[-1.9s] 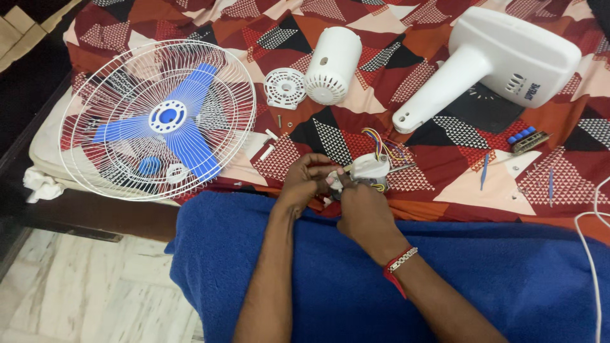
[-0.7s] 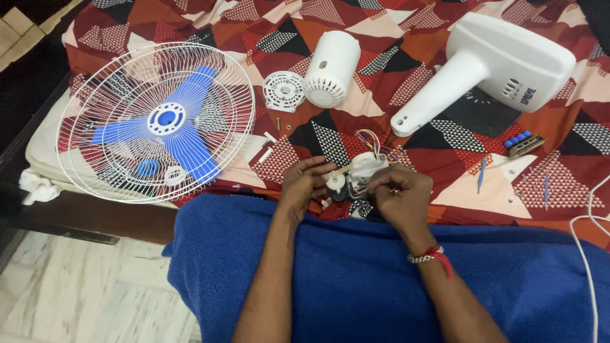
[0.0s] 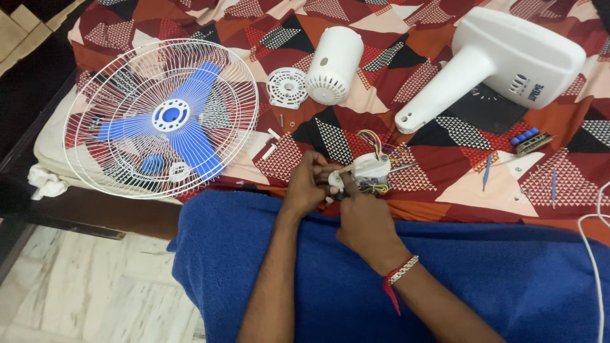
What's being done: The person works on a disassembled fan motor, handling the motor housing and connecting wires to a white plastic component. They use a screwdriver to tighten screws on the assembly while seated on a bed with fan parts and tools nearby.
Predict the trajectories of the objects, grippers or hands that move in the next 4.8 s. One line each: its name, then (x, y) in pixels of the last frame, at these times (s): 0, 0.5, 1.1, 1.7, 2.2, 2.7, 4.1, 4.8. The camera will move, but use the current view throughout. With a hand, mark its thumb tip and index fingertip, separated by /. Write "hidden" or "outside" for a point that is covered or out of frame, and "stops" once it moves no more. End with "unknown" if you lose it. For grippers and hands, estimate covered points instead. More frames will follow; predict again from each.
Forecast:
fan motor assembly with white plastic parts and colored wires: (361, 174) (359, 172) (360, 173) (358, 172) (359, 171) (359, 176) (372, 184) (374, 181)
left hand: (335, 189)/(326, 167) (331, 184)/(330, 158) (336, 189)/(322, 169) (327, 183)/(326, 158) (328, 173)/(322, 157) (332, 176)/(328, 161) (346, 184)/(340, 168) (347, 183)/(335, 172)
right hand: (348, 229)/(350, 212) (341, 229)/(344, 218) (349, 226)/(346, 200) (345, 222)/(347, 209) (356, 203)/(353, 202) (467, 162)/(462, 156) (417, 174)/(396, 161) (411, 164)/(400, 159)

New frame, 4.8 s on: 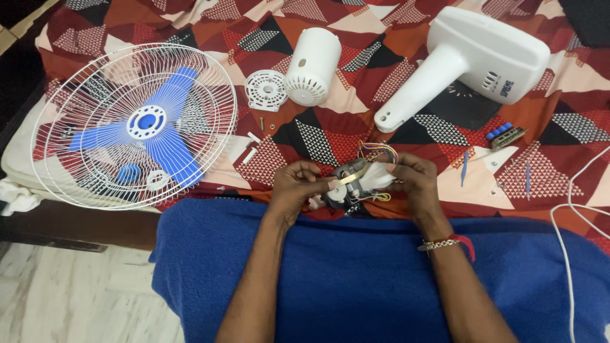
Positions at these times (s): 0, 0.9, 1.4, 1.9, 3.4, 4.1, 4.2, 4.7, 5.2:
fan motor assembly with white plastic parts and colored wires: (357, 182) (343, 176) (339, 177) (346, 177) (355, 173) (362, 174) stops
left hand: (331, 184)/(318, 174) (311, 177)/(304, 165) (308, 181)/(309, 170) (314, 179)/(314, 169) (328, 175)/(324, 166) (333, 175)/(328, 166) stops
right hand: (392, 164)/(382, 159) (430, 153)/(431, 147) (514, 160)/(515, 154) (501, 161)/(500, 154) (339, 190)/(338, 181) (344, 180)/(344, 172) (345, 180)/(346, 171) (339, 185)/(348, 162) (343, 184)/(365, 152)

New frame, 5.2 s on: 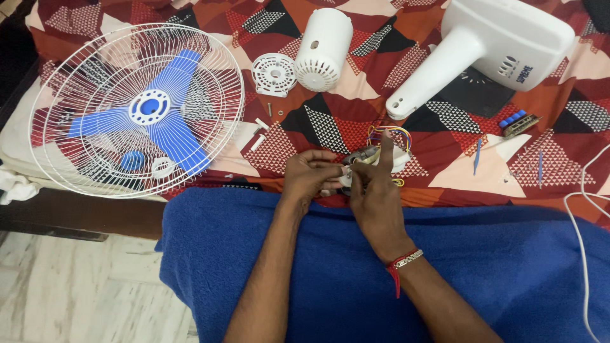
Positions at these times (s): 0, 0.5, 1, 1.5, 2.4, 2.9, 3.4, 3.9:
right hand: (354, 176)/(378, 142) (357, 175)/(389, 133) (354, 174)/(381, 133) (350, 171)/(372, 141) (347, 171)/(369, 138) (349, 171)/(366, 136) (352, 170)/(358, 139) (354, 173)/(361, 138)

